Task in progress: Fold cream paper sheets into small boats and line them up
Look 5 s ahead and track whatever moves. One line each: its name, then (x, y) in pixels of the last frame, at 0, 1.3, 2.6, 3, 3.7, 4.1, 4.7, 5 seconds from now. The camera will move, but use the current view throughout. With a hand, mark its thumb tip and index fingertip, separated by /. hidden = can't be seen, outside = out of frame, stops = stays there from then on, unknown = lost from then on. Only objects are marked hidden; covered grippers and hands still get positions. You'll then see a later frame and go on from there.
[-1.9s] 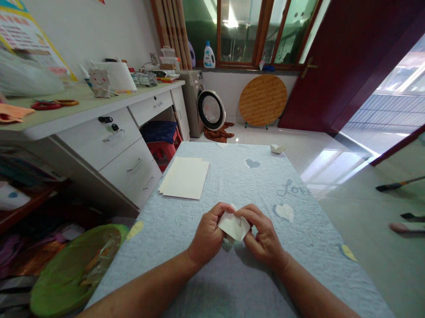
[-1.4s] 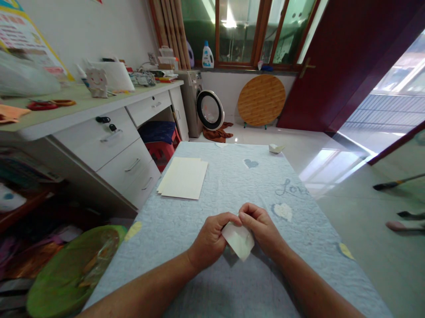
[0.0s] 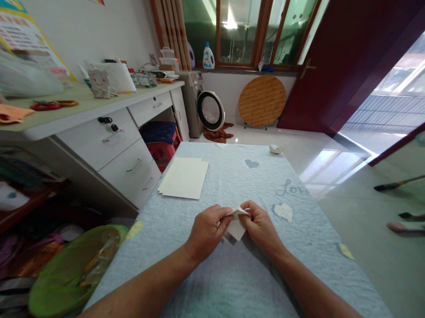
folded cream paper: (236, 224) (237, 209) (234, 210) (232, 213) (232, 212) (230, 213) (228, 218) (227, 221)
left hand: (230, 216)/(236, 216) (229, 216)/(228, 221) (231, 217)/(225, 203) (228, 207)/(222, 205) (227, 209)/(222, 202) (228, 215)/(228, 208) (231, 217)/(228, 221) (230, 212)/(228, 224)
right hand: (239, 215)/(239, 216) (247, 205)/(245, 216) (243, 207)/(245, 216) (239, 210)/(242, 219) (239, 209)/(244, 216) (239, 213)/(239, 220) (234, 222)/(235, 228) (235, 220)/(236, 227)

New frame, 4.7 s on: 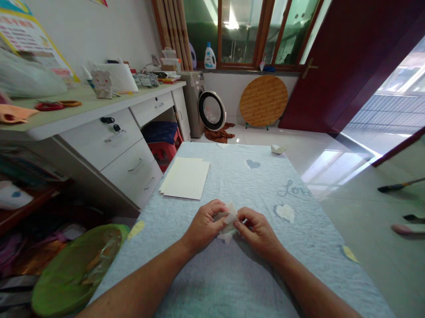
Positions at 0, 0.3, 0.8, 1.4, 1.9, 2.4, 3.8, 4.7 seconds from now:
folded cream paper: (229, 219) (229, 222) (231, 219) (234, 227) (234, 226) (236, 228) (234, 224) (237, 223)
left hand: (232, 218)/(230, 221) (231, 212)/(229, 225) (232, 219)/(231, 221) (233, 223)/(238, 223) (230, 224)/(239, 228) (235, 228)/(243, 231) (233, 218)/(229, 227) (232, 217)/(229, 223)
right hand: (235, 222)/(237, 229) (236, 221)/(238, 228) (238, 220)/(240, 219) (242, 214)/(238, 216) (242, 217)/(242, 222) (239, 218)/(237, 215) (241, 216)/(241, 220) (243, 213)/(244, 205)

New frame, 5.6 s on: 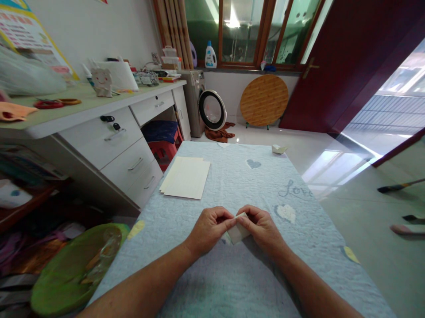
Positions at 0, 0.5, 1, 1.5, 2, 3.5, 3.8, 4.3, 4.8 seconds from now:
folded cream paper: (238, 229) (241, 226) (238, 229) (237, 227) (232, 223) (234, 222) (235, 221) (237, 217) (237, 223)
left hand: (239, 220)/(236, 226) (236, 218)/(231, 223) (237, 223)/(233, 222) (238, 216)/(234, 219) (231, 209)/(230, 215) (233, 211)/(229, 216) (234, 216)/(228, 216) (233, 220)/(235, 217) (234, 234)/(236, 236)
right hand: (237, 217)/(238, 221) (243, 212)/(245, 221) (240, 214)/(243, 221) (239, 214)/(242, 224) (238, 218)/(239, 225) (237, 217)/(239, 218) (238, 219)/(237, 215) (245, 212)/(246, 205) (243, 216)/(243, 213)

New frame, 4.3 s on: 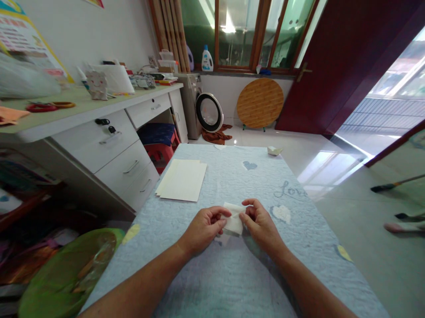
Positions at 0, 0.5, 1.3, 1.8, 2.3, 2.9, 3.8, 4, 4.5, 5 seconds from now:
folded cream paper: (233, 219) (233, 225) (236, 224) (236, 226) (233, 225) stops
left hand: (229, 222)/(231, 218) (230, 236)/(232, 238) (231, 239)/(237, 239) (233, 246)/(238, 229) (229, 229)/(232, 233) (222, 232)/(224, 233) (221, 224)/(219, 228) (221, 223)/(219, 227) (221, 221)/(217, 224) (231, 230)/(233, 232)
right hand: (241, 214)/(242, 206) (239, 218)/(239, 214) (241, 208)/(246, 202) (249, 233)/(242, 224) (246, 233)/(243, 227) (243, 227)/(240, 230) (242, 223)/(243, 228) stops

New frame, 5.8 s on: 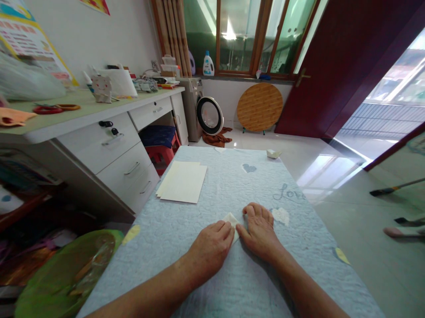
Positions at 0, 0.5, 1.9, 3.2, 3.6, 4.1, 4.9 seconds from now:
left hand: (228, 240)/(235, 234) (222, 237)/(222, 240) (224, 228)/(227, 212) (221, 231)/(226, 235) (223, 226)/(222, 231) (223, 222)/(220, 226) (224, 222)/(219, 224)
right hand: (241, 225)/(242, 216) (250, 229)/(242, 204) (238, 227)/(237, 224) (245, 235)/(237, 233) (242, 226)/(242, 232) (242, 221)/(244, 229) (243, 222)/(245, 229)

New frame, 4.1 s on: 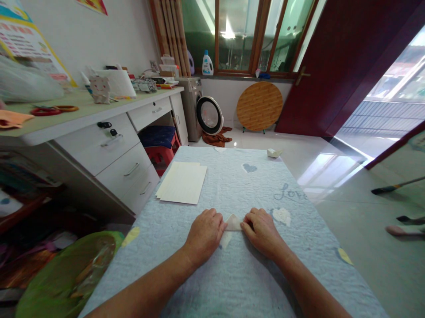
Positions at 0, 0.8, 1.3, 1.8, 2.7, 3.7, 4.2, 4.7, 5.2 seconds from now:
left hand: (224, 223)/(221, 227) (224, 222)/(220, 224) (230, 231)/(231, 234) (229, 242)/(235, 235) (217, 240)/(218, 243) (231, 228)/(231, 223) (231, 225)/(230, 228) (230, 222)/(235, 216) (238, 228)/(234, 222)
right hand: (243, 222)/(245, 230) (243, 223)/(246, 229) (244, 223)/(246, 229) (241, 224)/(241, 214) (252, 228)/(243, 204) (252, 225)/(242, 214) (247, 230)/(240, 223) (241, 223)/(240, 212) (236, 229)/(241, 212)

